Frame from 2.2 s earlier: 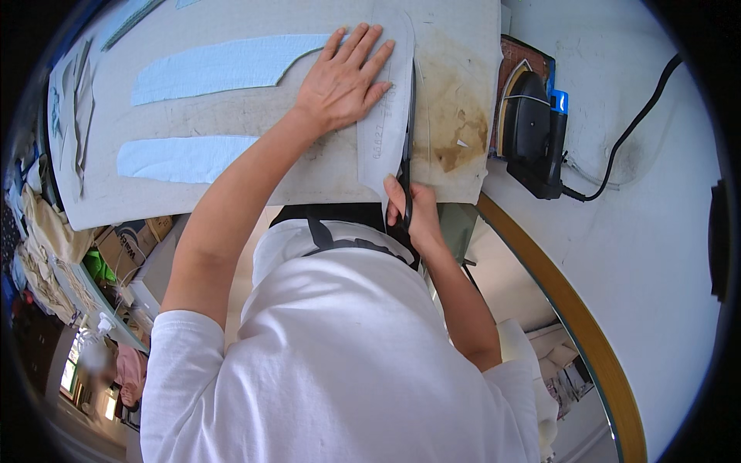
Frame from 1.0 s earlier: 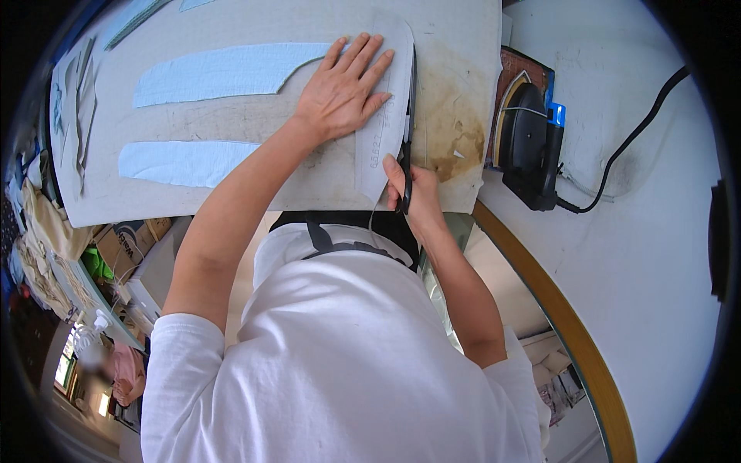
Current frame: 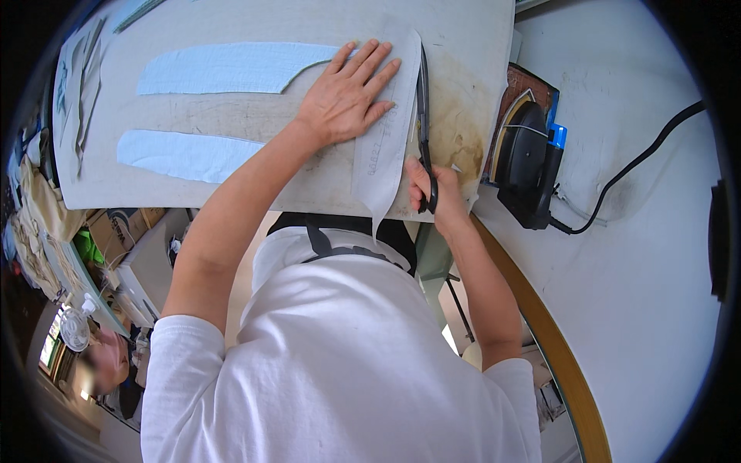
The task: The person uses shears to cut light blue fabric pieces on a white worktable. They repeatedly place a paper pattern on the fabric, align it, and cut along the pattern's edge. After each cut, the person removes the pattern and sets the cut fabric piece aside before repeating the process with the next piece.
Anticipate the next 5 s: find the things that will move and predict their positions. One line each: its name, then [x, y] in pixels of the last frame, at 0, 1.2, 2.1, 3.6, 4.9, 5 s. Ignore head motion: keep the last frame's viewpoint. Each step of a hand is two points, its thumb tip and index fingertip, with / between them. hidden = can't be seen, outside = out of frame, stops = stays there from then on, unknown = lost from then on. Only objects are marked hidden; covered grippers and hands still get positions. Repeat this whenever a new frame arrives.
black tailor's shears: [424, 139] [448, 134] [424, 157] [429, 152] [458, 148] [452, 164]
white paper pattern: [388, 124] [390, 123] [358, 123] [355, 127] [327, 123] [315, 134]
left hand: [389, 99]/[397, 60] [389, 100]/[397, 58] [387, 125]/[410, 82] [385, 122]/[416, 81] [375, 126]/[406, 89] [361, 141]/[395, 104]
right hand: [408, 157]/[413, 185] [446, 156]/[450, 183] [411, 187]/[410, 209] [408, 179]/[417, 205] [447, 184]/[464, 207] [445, 202]/[461, 225]

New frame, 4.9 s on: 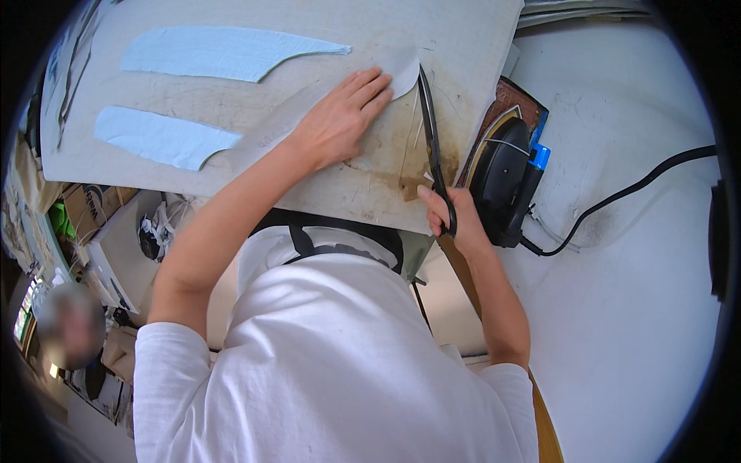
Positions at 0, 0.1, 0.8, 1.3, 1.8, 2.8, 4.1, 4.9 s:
black tailor's shears: [434, 156] [426, 172] [398, 182] [396, 180] [402, 179] [413, 165] [461, 180] [460, 70]
white paper pattern: [303, 116] [289, 126] [285, 134] [283, 133] [283, 132] hidden [294, 136] [313, 131]
left hand: [351, 124]/[389, 90] [335, 138]/[375, 104] [345, 135]/[378, 105] stops
right hand: [418, 191]/[433, 216] [414, 209]/[428, 234] [381, 216]/[392, 238] [379, 214]/[390, 237] [389, 213]/[400, 234] [402, 201]/[420, 225] [425, 202]/[429, 219] [437, 105]/[456, 104]

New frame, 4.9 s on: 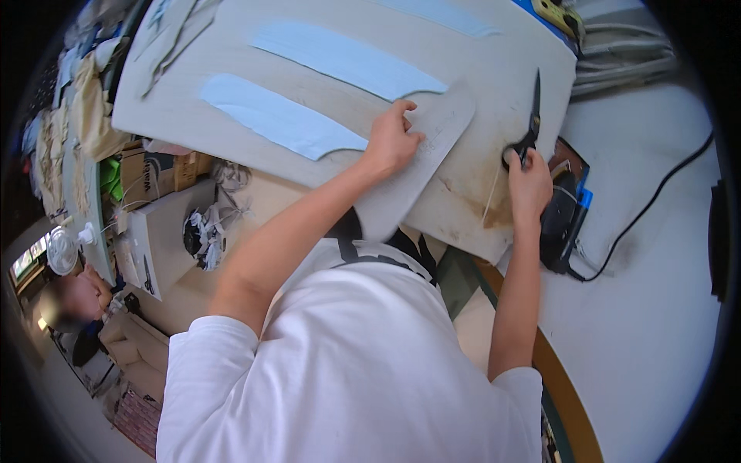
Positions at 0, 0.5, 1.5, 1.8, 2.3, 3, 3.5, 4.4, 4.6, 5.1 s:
white paper pattern: [419, 156] [389, 145] [341, 63] [341, 64] [339, 65] [347, 68] [349, 69] [352, 73] [353, 71] [340, 61]
left hand: [417, 134]/[411, 117] [358, 105]/[360, 98] [279, 39]/[272, 47] [276, 41]/[272, 48] [268, 43]/[261, 37] [326, 61]/[309, 29] [328, 66]/[309, 28] [326, 67]/[307, 29] [326, 66]/[307, 28] [333, 69]/[310, 31]
right hand: [513, 154]/[524, 155] [408, 197]/[405, 194] [433, 94]/[438, 104] [429, 94]/[436, 106] [422, 95]/[433, 106] [417, 96]/[427, 104] [429, 98]/[434, 109] [462, 112]/[457, 119] [456, 108]/[453, 117] [351, 75]/[347, 63]

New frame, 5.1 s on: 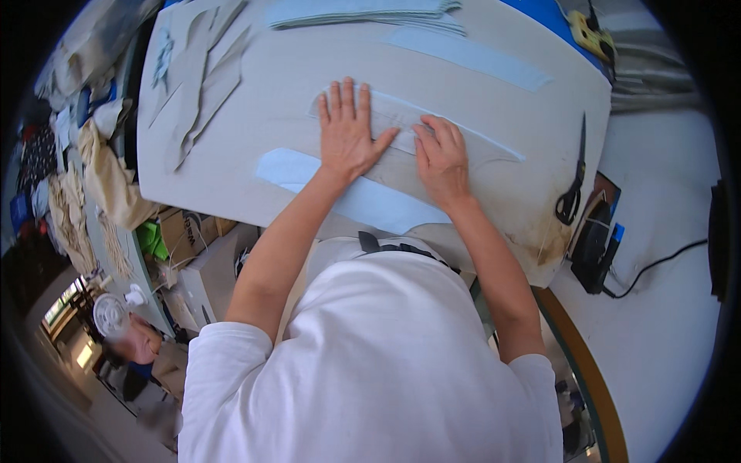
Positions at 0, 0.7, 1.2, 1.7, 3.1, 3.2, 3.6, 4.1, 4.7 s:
right hand: [420, 142]/[415, 129] [424, 140]/[417, 123] [424, 140]/[418, 122] [423, 143]/[417, 124] [504, 150]/[508, 154] [505, 149]/[509, 153] [501, 150]/[507, 154] [504, 151]/[507, 156] [486, 155]/[490, 154]

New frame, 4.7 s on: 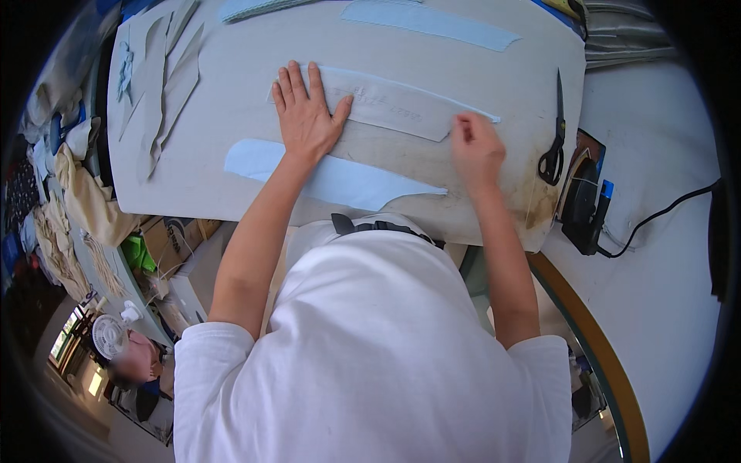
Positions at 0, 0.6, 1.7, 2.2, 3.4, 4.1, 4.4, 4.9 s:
white paper pattern: [380, 102] [373, 100] [370, 95] [366, 92] [393, 96] [347, 144] [380, 106] [369, 113]
light blue fabric piece: [330, 179] [330, 179] [326, 170] [323, 166] [323, 166] [323, 166] [345, 154] [349, 153]
left hand: [349, 97]/[310, 64] [352, 96]/[313, 64] [251, 145]/[232, 135] [280, 105]/[265, 88] [286, 167]/[263, 149] [279, 193]/[259, 178] [311, 154]/[270, 138] [313, 145]/[270, 128]
right hand: [457, 119]/[461, 118] [421, 116]/[425, 110] [421, 173]/[427, 156] [428, 112]/[438, 89] [448, 125]/[449, 124] [385, 155]/[387, 155] [407, 136]/[407, 134] [402, 152]/[399, 148]

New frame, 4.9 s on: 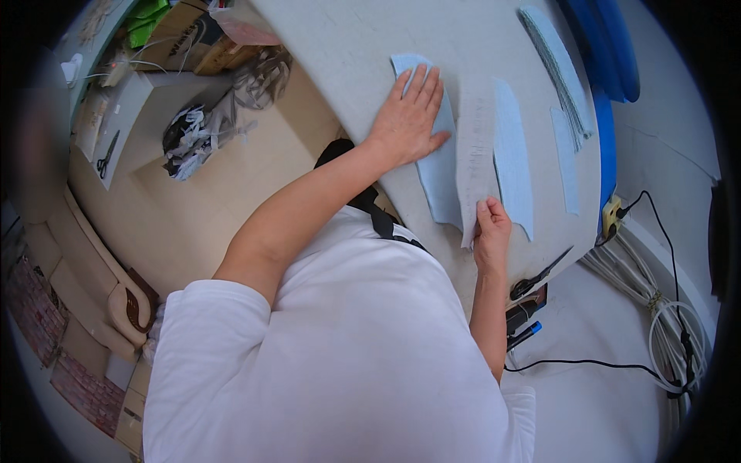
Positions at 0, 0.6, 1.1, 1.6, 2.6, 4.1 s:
white paper pattern: [476, 153] [463, 144] [476, 144] [470, 146] [436, 144] [422, 136]
light blue fabric piece: [434, 156] [431, 153] [433, 144] [427, 140] [433, 135] [433, 135]
left hand: [444, 130]/[439, 83] [445, 119]/[446, 77] [400, 63]/[390, 61] [402, 64]/[393, 54] unknown
right hand: [481, 202]/[477, 196] [473, 196]/[468, 190] [482, 191]/[478, 185] [478, 194]/[473, 188] [462, 185]/[459, 185] [452, 203]/[456, 205]

